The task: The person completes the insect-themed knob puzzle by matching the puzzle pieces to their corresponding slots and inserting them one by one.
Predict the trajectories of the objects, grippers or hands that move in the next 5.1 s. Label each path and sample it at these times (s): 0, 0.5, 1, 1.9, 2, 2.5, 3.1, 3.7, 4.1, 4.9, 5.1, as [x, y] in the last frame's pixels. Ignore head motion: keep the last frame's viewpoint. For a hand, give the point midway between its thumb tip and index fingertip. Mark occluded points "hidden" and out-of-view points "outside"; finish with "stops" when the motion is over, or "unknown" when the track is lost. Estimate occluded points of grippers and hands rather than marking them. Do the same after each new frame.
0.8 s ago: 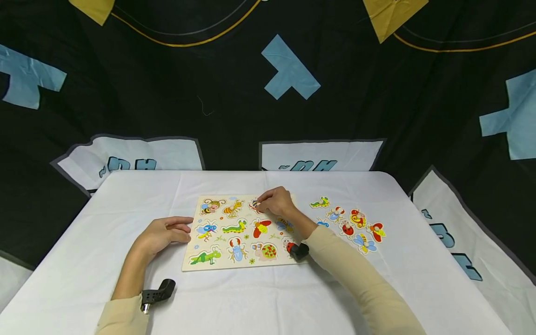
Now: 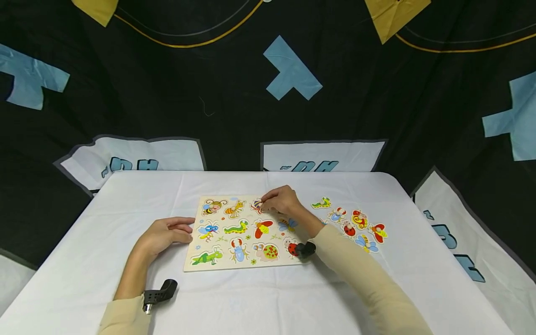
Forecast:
right hand: [256, 203] [274, 202] [292, 199] [329, 199] [333, 199] [349, 205] [349, 214] stops

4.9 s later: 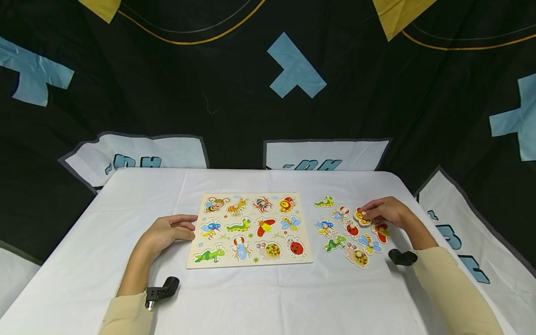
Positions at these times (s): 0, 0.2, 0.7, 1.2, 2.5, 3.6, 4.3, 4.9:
red and yellow butterfly puzzle piece: [363, 217] [361, 216] [353, 216] [342, 214] [307, 208] [287, 205] stops
right hand: [353, 213] [352, 212] [345, 211] [336, 208] [301, 204] [281, 202] stops

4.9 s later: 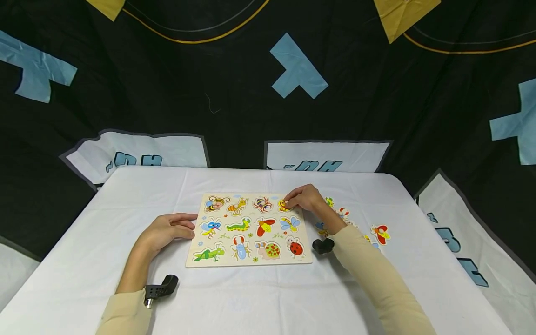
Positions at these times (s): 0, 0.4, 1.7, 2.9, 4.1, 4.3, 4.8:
right hand: [279, 202] [279, 202] [298, 204] [316, 225] [317, 227] [316, 227] [314, 224]

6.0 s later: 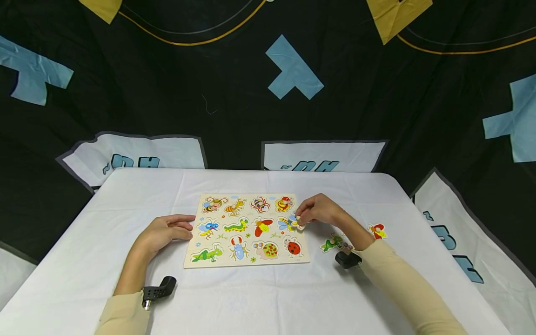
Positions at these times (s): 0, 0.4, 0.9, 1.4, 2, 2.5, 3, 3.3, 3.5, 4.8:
blue mosquito puzzle piece: [296, 222] [286, 222] [274, 222] [261, 221] [243, 222] [233, 224] [222, 226] [216, 226] [213, 227] [206, 229]
right hand: [291, 219] [281, 219] [268, 218] [256, 218] [239, 219] [228, 221] [219, 224] [213, 224] [210, 224] [203, 225]

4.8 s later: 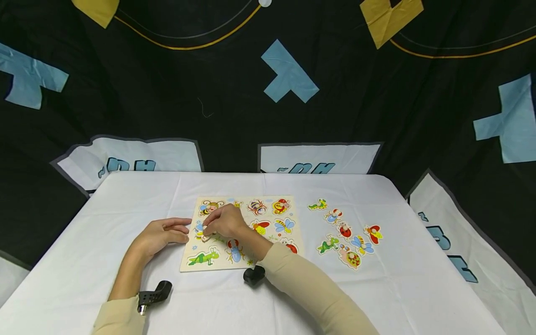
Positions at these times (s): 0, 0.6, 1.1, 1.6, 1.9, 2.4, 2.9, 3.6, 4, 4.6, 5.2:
right hand: [199, 228] [197, 230] [198, 231] [198, 229] [204, 226] [216, 222] [232, 213] [268, 202] [286, 197] [304, 194] [310, 197]

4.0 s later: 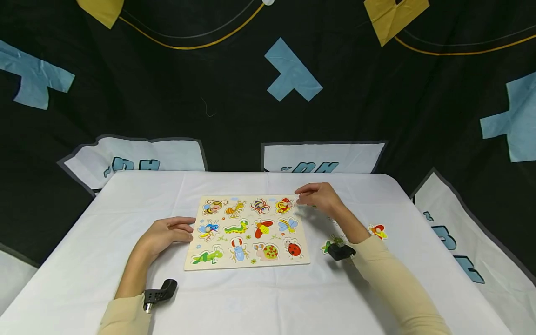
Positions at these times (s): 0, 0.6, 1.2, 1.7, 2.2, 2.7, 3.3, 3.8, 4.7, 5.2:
green caterpillar puzzle piece: [322, 205] [322, 205] [322, 205] [322, 205] [321, 205] [321, 206] [321, 206] [318, 204] [307, 205] [300, 205]
right hand: [290, 196] [307, 193] [314, 197] [314, 202] [314, 203] [314, 203] [314, 203] [311, 202] [303, 202] [295, 204]

